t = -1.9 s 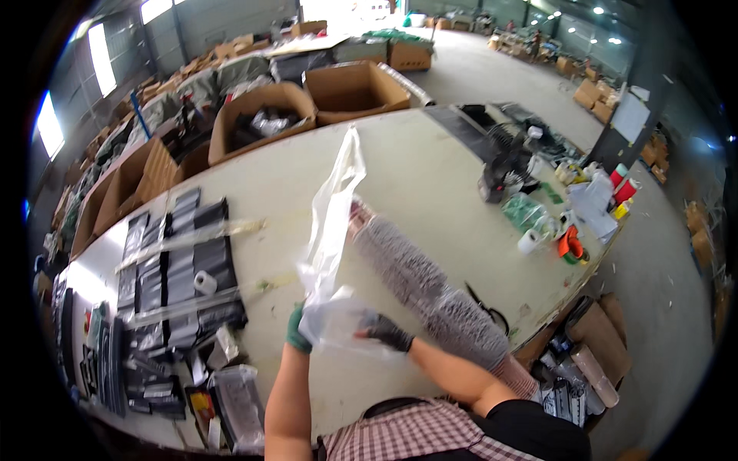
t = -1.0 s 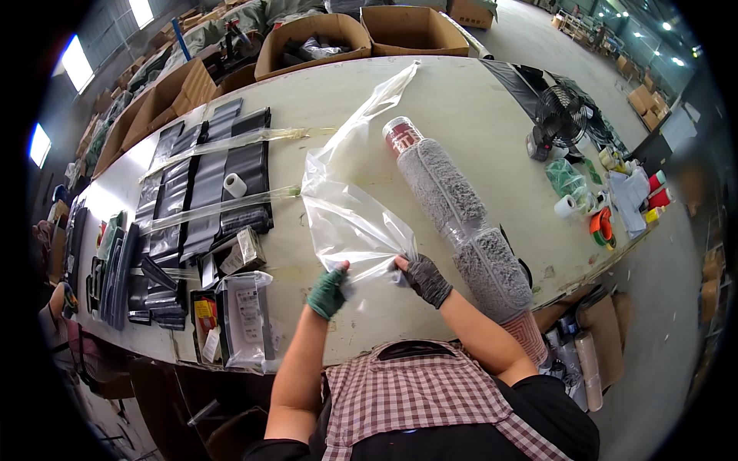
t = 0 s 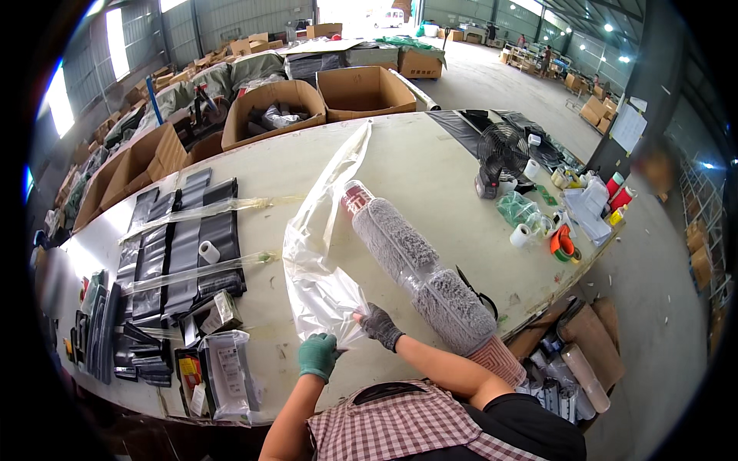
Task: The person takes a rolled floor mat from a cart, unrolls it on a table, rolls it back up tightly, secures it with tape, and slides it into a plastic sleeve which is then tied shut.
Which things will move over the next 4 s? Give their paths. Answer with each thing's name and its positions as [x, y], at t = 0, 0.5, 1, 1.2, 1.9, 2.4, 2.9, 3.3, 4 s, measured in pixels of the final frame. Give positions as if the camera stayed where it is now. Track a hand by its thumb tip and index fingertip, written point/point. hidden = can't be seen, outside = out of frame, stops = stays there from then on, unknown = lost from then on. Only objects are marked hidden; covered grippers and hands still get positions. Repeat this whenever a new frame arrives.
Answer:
clear plastic sleeve: [314, 240] [309, 248] [314, 243] [313, 231] [295, 179] [317, 175] [322, 163] [317, 181] [314, 174]
rolled grey and red floor mat: [423, 277] [423, 277] [423, 277] [423, 277] [398, 279] [367, 268] [364, 272] [364, 272] [362, 281]
left hand: [340, 345]/[331, 346] [348, 335]/[343, 335] [307, 318]/[309, 314] [276, 293]/[278, 294] [316, 243]/[313, 244] [319, 229]/[332, 223] [295, 207]/[296, 209] [347, 261]/[347, 250] [353, 267]/[358, 266]
right hand: [353, 312]/[358, 311] [348, 326]/[351, 322] [359, 309]/[362, 312] [356, 318]/[360, 317] [394, 259]/[401, 240] [369, 257]/[360, 243] [333, 195]/[334, 197] [374, 222]/[372, 220] [366, 236]/[374, 234]

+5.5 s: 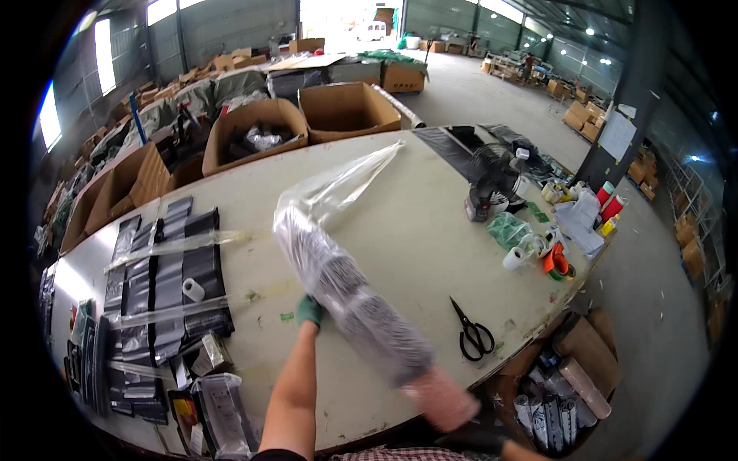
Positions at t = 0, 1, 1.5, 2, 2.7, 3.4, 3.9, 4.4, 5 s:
clear plastic sleeve: [302, 225] [300, 220] [323, 282] [329, 260] [341, 317] [322, 293] [348, 309] [341, 277] [343, 288]
rolled grey and red floor mat: [363, 317] [324, 325] [338, 318] [330, 280] [346, 329] [310, 267] [349, 313] [335, 251] [339, 262]
left hand: [318, 296]/[317, 299] [289, 312]/[292, 314] [336, 434]/[339, 431] [327, 363]/[327, 369] [377, 450]/[376, 451] [354, 422]/[352, 413] [375, 415]/[386, 414] [361, 390]/[363, 389] [365, 380]/[369, 379]
right hand: [452, 443]/[444, 437] [341, 287]/[342, 285] [417, 413]/[413, 406] [367, 340]/[356, 329] [394, 433]/[394, 433] [413, 410]/[410, 397] [389, 416]/[388, 413] [386, 389]/[387, 395] [384, 389]/[386, 395]

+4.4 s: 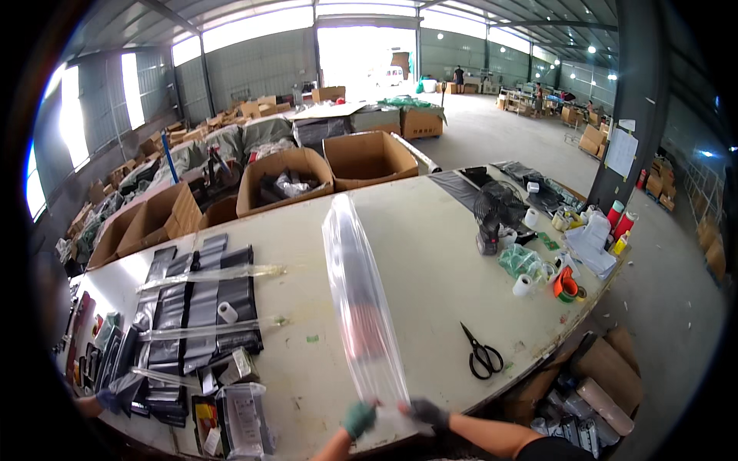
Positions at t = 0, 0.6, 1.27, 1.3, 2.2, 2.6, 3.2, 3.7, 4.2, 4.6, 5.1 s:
clear plastic sleeve: [360, 305] [362, 316] [351, 311] [359, 307] [353, 308] [346, 304] [340, 315] [340, 326] [362, 326] stops
rolled grey and red floor mat: [355, 282] [359, 293] [346, 284] [354, 279] [349, 288] [347, 298] [341, 314] [340, 326] [361, 328] stops
left hand: [375, 406]/[377, 406] [380, 398]/[383, 397] [391, 414]/[396, 410] [389, 419]/[394, 414] [337, 374]/[384, 378] [338, 375]/[374, 383] [338, 429]/[329, 422] [345, 429]/[340, 430] [394, 423]/[396, 424] [405, 438]/[406, 431] [410, 433]/[408, 432]
right hand: [398, 405]/[399, 412] [397, 406]/[399, 413] [381, 416]/[378, 404] [383, 424]/[377, 413] [368, 431]/[364, 436] [409, 445]/[416, 450] [308, 410]/[304, 403] [369, 424]/[371, 408] [402, 430]/[399, 422] [419, 431]/[425, 434] [415, 428]/[418, 431]

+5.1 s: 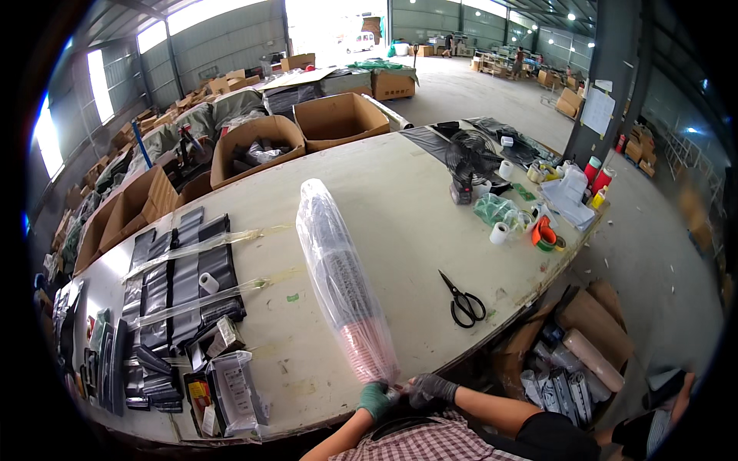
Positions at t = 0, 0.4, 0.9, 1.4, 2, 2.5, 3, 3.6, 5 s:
clear plastic sleeve: [341, 282] [343, 282] [340, 286] [341, 283] [337, 284] [337, 282] [338, 271] [324, 268] [319, 278]
rolled grey and red floor mat: [341, 282] [341, 282] [341, 282] [341, 282] [341, 282] [341, 282] [339, 276] [327, 268] [327, 268]
black scissors: [462, 301] [462, 301] [462, 301] [462, 301] [462, 301] [462, 301] [462, 301] [462, 301] [407, 369]
left hand: [400, 389]/[398, 387] [390, 391]/[387, 387] [391, 391]/[389, 388] [401, 388]/[408, 385] [391, 391]/[393, 387] [367, 407]/[369, 409] [378, 371]/[373, 370] [356, 419]/[355, 419] outside
right hand: [405, 383]/[408, 386] [386, 394]/[397, 387] [395, 395]/[396, 394] [408, 386]/[424, 371] [392, 390]/[396, 380] [383, 387]/[389, 378] [362, 375]/[353, 368] [429, 325]/[438, 311] [428, 374]/[431, 365]

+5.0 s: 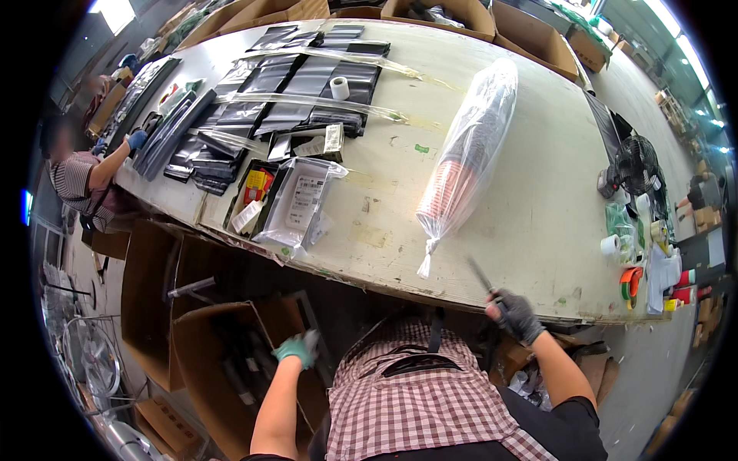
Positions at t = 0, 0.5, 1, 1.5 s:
clear plastic sleeve: [470, 148] [471, 127] [500, 157] [479, 148]
rolled grey and red floor mat: [470, 148] [470, 130] [504, 164] [497, 162]
black scissors: [489, 288] [560, 264] [560, 264] hidden
left hand: [327, 339]/[317, 331] [442, 201]/[416, 184] [498, 285]/[495, 268] [189, 156]/[191, 150]
right hand: [492, 307]/[497, 300] [509, 239]/[519, 225] [514, 261]/[515, 238] [440, 255]/[455, 225]

